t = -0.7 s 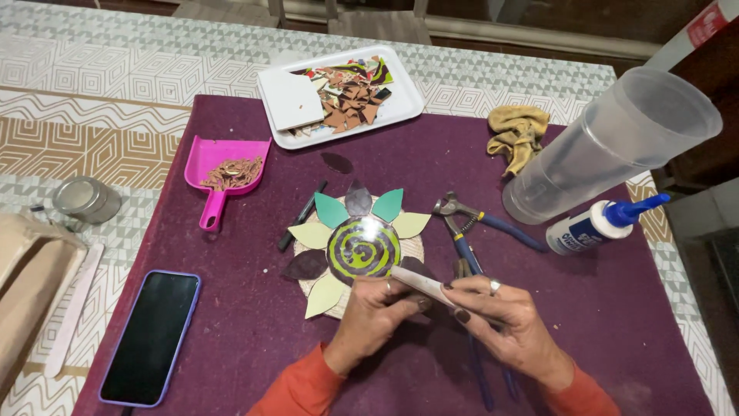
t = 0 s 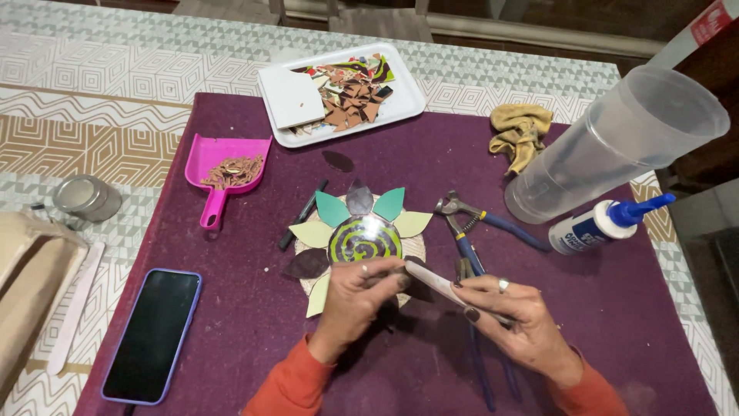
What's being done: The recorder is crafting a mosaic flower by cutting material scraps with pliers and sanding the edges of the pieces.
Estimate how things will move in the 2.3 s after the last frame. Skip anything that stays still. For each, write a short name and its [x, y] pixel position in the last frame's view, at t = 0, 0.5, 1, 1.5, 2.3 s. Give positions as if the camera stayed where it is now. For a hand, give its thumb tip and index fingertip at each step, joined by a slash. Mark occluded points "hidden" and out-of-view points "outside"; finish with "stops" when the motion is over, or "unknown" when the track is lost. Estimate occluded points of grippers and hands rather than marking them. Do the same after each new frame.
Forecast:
pale pink sanding file: [453, 292] [483, 268] [455, 277] [443, 288] [422, 305]
petal-shaped tile piece with terracotta edge: [415, 288] [405, 262] [397, 264] [401, 271] [404, 263]
left hand: [400, 279]/[410, 267] [396, 273]/[393, 261] [396, 275]/[388, 265] [395, 277]/[408, 252] [387, 289]/[409, 256]
right hand: [468, 310]/[452, 287] [497, 289]/[486, 262] [469, 303]/[460, 274] [458, 313]/[449, 285] [443, 329]/[432, 303]

